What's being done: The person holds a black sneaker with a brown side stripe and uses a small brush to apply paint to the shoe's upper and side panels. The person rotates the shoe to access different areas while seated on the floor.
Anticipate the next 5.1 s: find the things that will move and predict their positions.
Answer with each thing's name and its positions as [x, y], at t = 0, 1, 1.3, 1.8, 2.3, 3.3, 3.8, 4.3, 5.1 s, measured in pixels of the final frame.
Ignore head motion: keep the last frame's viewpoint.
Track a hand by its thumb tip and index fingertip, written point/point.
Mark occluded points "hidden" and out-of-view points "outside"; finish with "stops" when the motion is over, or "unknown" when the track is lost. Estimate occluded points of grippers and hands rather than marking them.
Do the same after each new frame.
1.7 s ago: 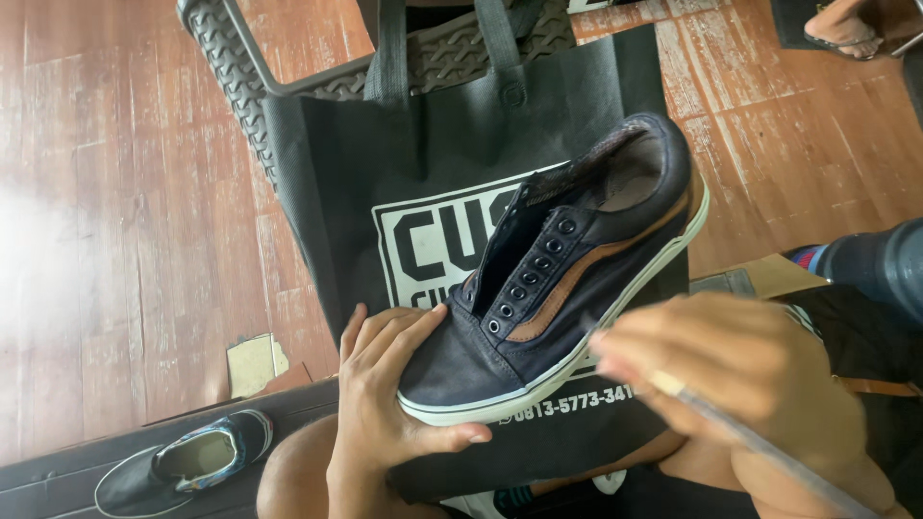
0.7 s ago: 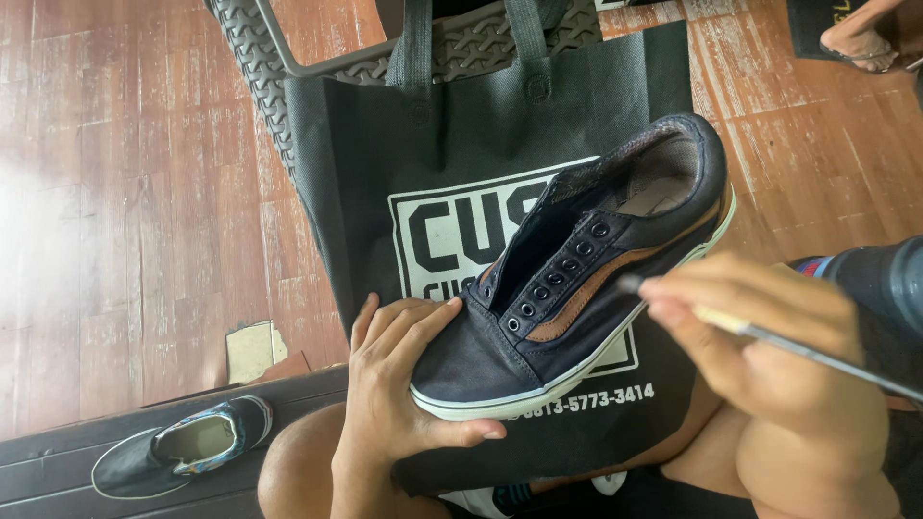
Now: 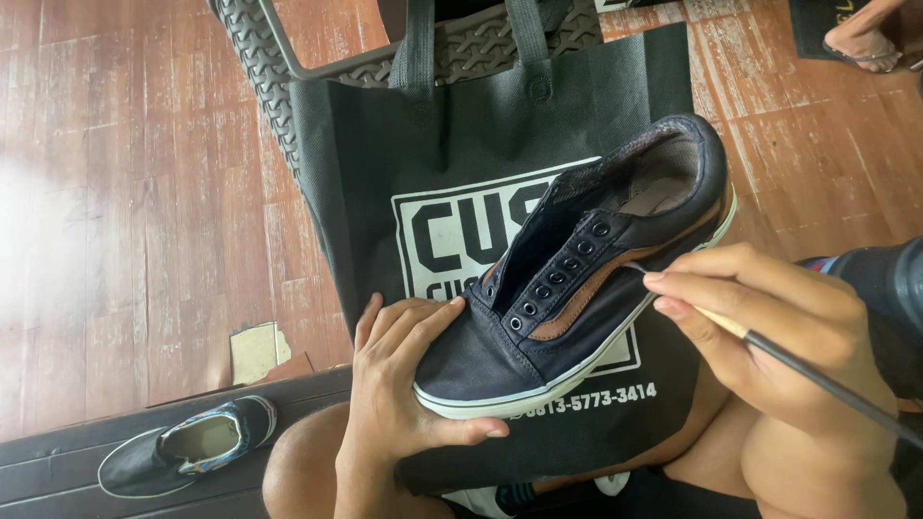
small long-handled paintbrush: [779, 355] [814, 306] [804, 358] [855, 313] [824, 353] [897, 236] [865, 291] [888, 246] [861, 297]
right hand: [667, 300]/[651, 281] [711, 265]/[699, 265] [663, 280]/[649, 264] [735, 235]/[714, 234] [683, 293]/[674, 271] [771, 206]/[753, 199] [717, 260]/[693, 247] [768, 193]/[754, 186] [724, 259]/[710, 246]

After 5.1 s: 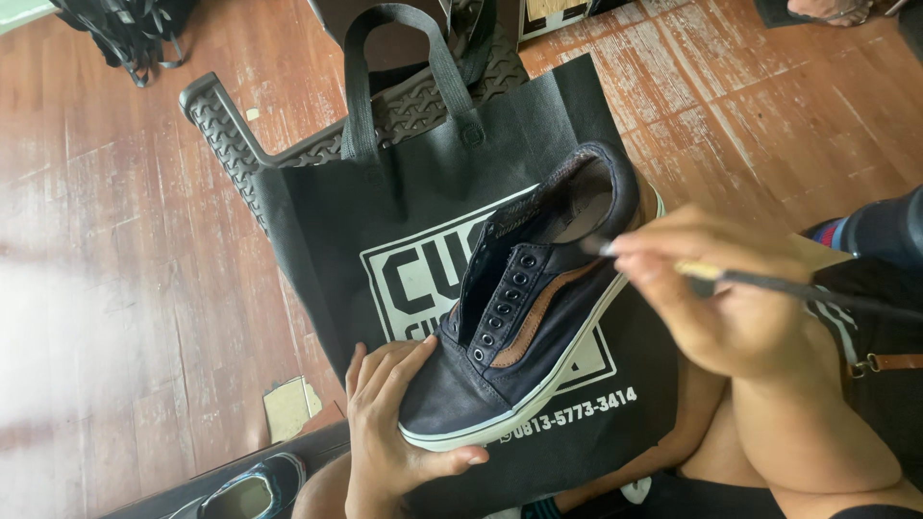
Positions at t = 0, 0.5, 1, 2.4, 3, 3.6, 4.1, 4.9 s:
small long-handled paintbrush: [757, 281] [751, 298] [773, 280] [776, 242] [788, 245] [792, 215] [790, 218] [824, 208]
right hand: [636, 265]/[622, 255] [608, 262]/[596, 254] [640, 249]/[625, 242] [648, 234]/[636, 228] [671, 235]/[659, 230] [676, 199]/[660, 197] [683, 193]/[670, 189] [685, 185]/[670, 183]

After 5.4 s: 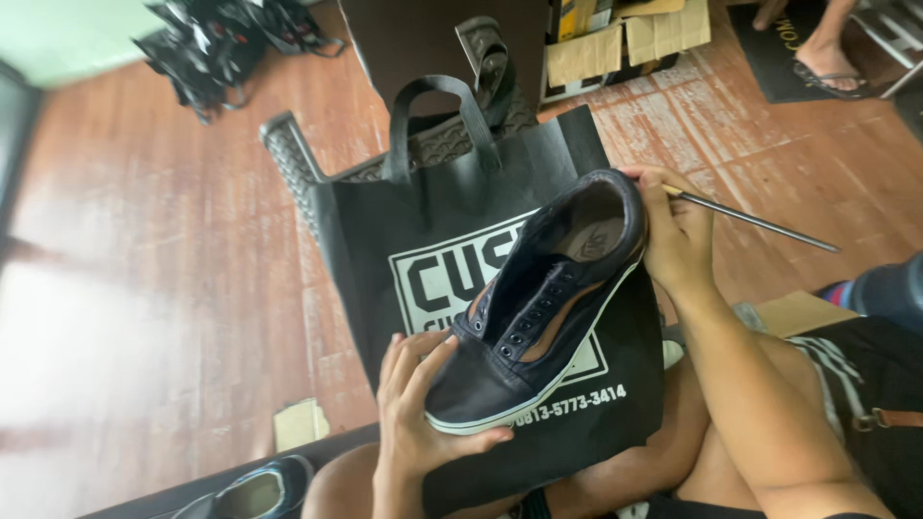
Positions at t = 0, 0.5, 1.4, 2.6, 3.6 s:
black sneaker with brown side stripe: [537, 303] [560, 295] [437, 276] [435, 286] [446, 291]
small long-handled paintbrush: [728, 212] [663, 137] [554, 338] [590, 357] [598, 352]
left hand: [512, 433]/[454, 340] [450, 388]/[481, 297] [411, 297]/[451, 272] [399, 299]/[448, 274] [418, 307]/[463, 287]
right hand: [647, 170]/[620, 174] [568, 134]/[551, 63] [530, 326]/[517, 275] [516, 343]/[502, 347] [515, 341]/[502, 345]

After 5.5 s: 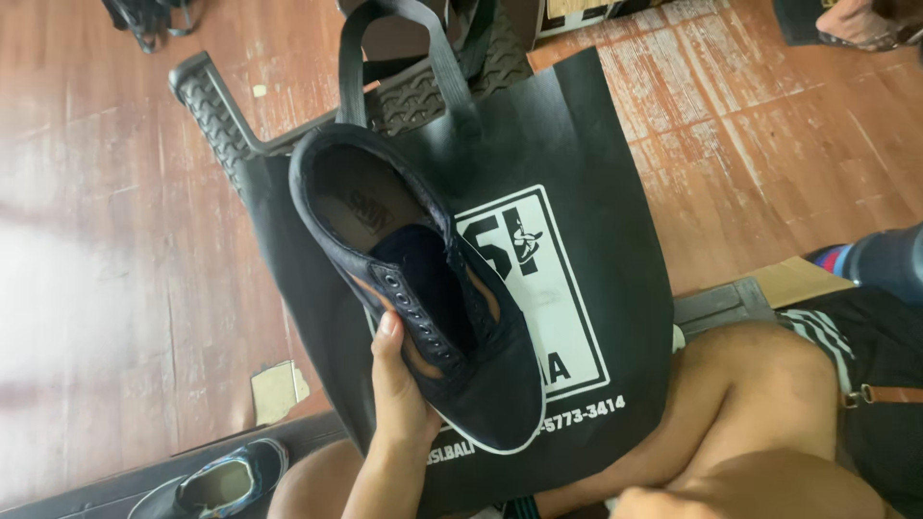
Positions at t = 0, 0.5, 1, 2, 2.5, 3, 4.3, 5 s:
small long-handled paintbrush: hidden hidden hidden [633, 379] [636, 381] [621, 397] [635, 358] [638, 378]
left hand: [393, 311]/[434, 275] [392, 310]/[429, 273] [401, 307]/[435, 277] [393, 296]/[423, 284] [388, 291]/[428, 286] stops

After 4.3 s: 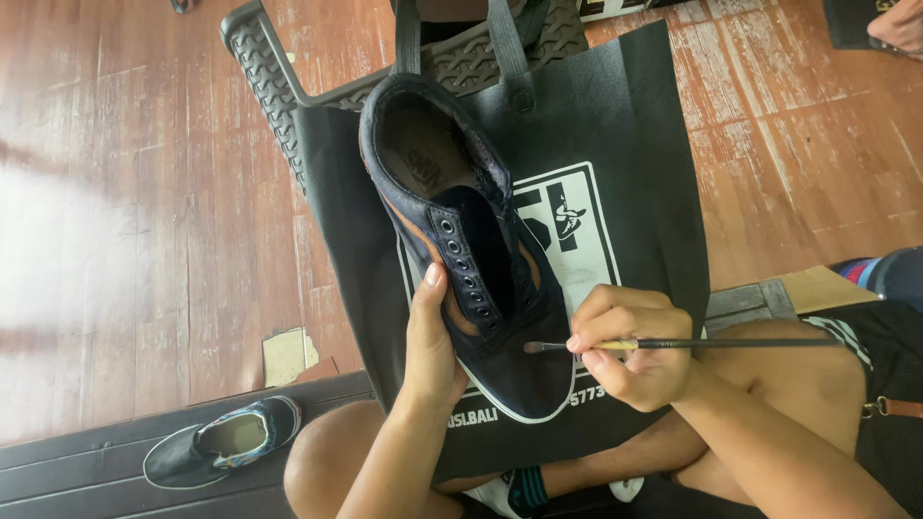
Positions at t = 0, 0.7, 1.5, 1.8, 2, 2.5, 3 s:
small long-handled paintbrush: [681, 343] [683, 363] [667, 365] [671, 359] [685, 339] [684, 330] [688, 327]
left hand: [433, 258]/[475, 256] [433, 256]/[471, 255] [440, 260]/[481, 239] [440, 257]/[479, 240] stops
right hand: [580, 346]/[573, 350] [584, 340]/[565, 343] [572, 345]/[552, 347] [576, 336]/[560, 337] [593, 318]/[570, 313] [588, 311]/[569, 309] [589, 310]/[568, 311]

